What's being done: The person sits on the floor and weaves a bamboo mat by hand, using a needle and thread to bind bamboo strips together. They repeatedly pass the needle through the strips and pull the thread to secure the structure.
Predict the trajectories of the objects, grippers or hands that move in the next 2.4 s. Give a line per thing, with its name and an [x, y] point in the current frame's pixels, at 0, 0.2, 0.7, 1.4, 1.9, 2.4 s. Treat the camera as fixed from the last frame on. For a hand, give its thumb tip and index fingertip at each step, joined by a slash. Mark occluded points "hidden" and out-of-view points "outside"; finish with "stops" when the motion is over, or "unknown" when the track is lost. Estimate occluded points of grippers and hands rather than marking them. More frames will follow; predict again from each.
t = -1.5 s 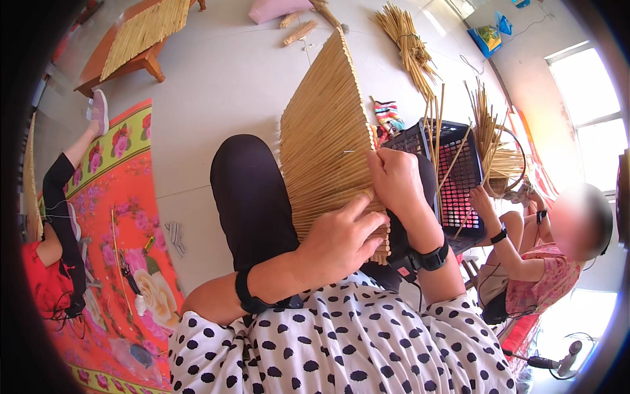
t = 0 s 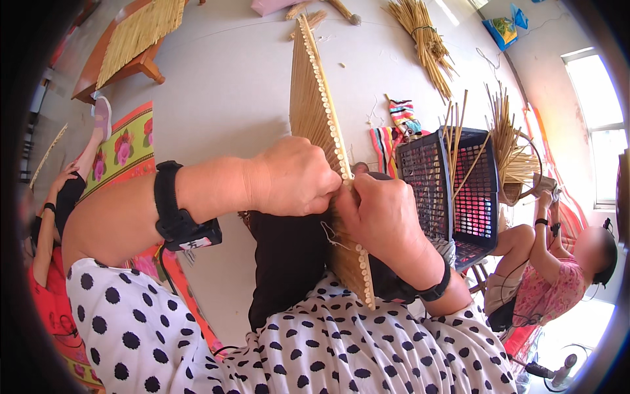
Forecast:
woven bamboo mat: [323, 138] [325, 140] [325, 139] [327, 147] [325, 144] [329, 152]
needle with white thread: hidden hidden hidden [302, 180] [297, 155] [249, 181]
left hand: [319, 193]/[308, 188] [316, 196]/[306, 189] [314, 198]/[305, 194] [277, 189]/[263, 183] [310, 163]/[310, 165] [244, 200]/[240, 184]
right hand: [341, 186]/[359, 199] [340, 187]/[360, 199] [338, 191]/[360, 203] [345, 192]/[364, 202] [353, 186]/[365, 193] [354, 188]/[372, 199]

